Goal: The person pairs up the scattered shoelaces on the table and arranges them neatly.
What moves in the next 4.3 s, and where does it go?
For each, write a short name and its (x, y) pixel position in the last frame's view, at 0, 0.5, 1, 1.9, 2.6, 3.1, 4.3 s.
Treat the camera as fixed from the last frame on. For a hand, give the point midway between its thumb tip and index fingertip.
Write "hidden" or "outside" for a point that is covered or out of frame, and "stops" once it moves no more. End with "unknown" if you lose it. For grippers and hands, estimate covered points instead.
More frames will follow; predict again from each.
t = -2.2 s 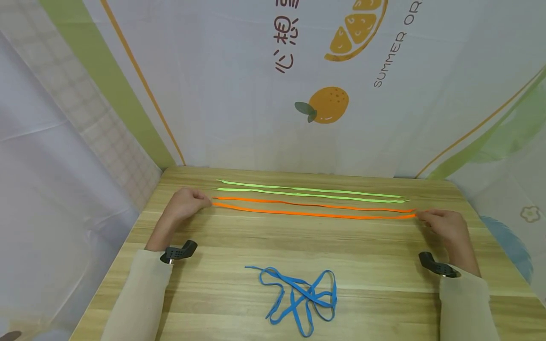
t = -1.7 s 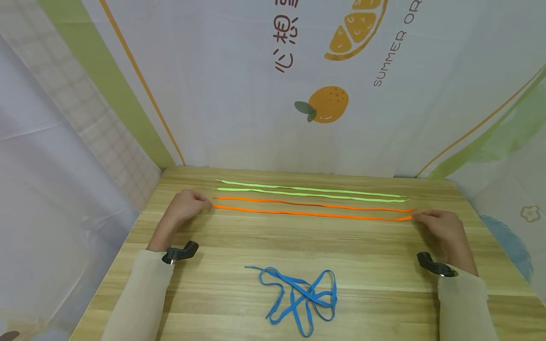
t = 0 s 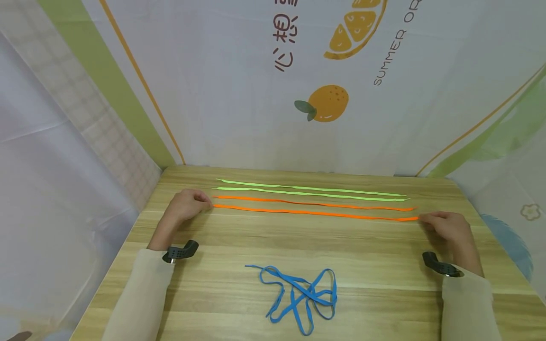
left hand: (207, 206) (206, 205) (208, 202) (238, 207) (247, 250) (250, 268) (269, 238)
right hand: (423, 217) (426, 217) (427, 213) (384, 203) (342, 219) (324, 229) (290, 256)

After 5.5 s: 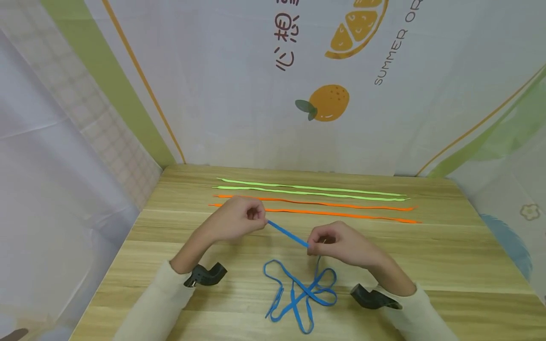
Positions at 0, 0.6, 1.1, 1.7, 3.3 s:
blue shoelace: (329, 284) (325, 256) (340, 229) (327, 213) (323, 197)
left hand: (259, 224) (245, 212) (236, 206) (229, 202) (214, 196)
right hand: (305, 252) (319, 240) (332, 231) (348, 222) (393, 202)

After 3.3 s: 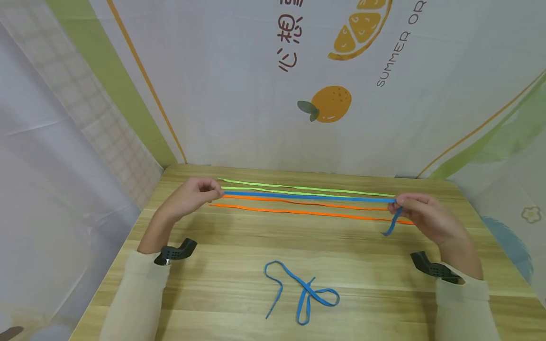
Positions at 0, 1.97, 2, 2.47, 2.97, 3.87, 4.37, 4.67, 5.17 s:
blue shoelace: (324, 198) (324, 197) (324, 197) (324, 199) (324, 200) (323, 213) (319, 220) (318, 222) (318, 224)
left hand: (216, 196) (208, 195) (208, 195) (210, 196) (206, 198) (208, 207) (207, 214) stops
right hand: (394, 204) (440, 204) (440, 204) unknown

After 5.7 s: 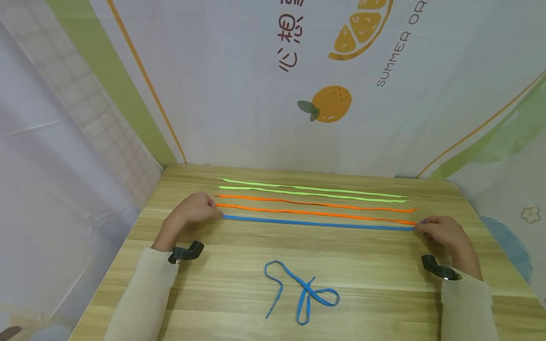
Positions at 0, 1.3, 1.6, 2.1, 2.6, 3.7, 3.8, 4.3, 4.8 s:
left hand: (208, 215) (214, 218) (210, 216) (213, 212) (221, 209) (255, 239) (258, 246) (264, 272) (265, 271)
right hand: (416, 231) (413, 231) (414, 230) (422, 230) (412, 219) (354, 235) (346, 240) (316, 272) (313, 282)

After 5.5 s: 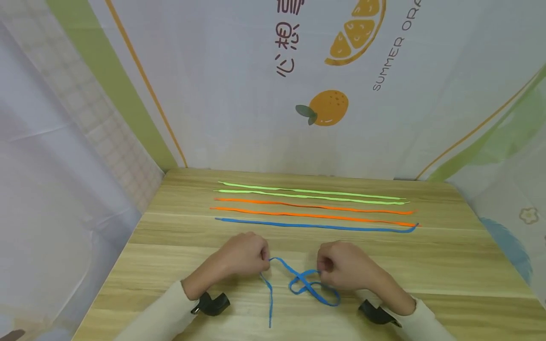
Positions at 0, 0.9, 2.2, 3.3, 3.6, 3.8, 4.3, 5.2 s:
blue shoelace: (317, 296) (295, 288) (302, 239) (317, 233) stops
left hand: (260, 266) (229, 257) (214, 245) (198, 227) (196, 228) (196, 228) (201, 228) (206, 227)
right hand: (321, 274) (379, 257) (424, 242) (434, 245) (435, 244) (434, 242) (425, 241) (419, 241)

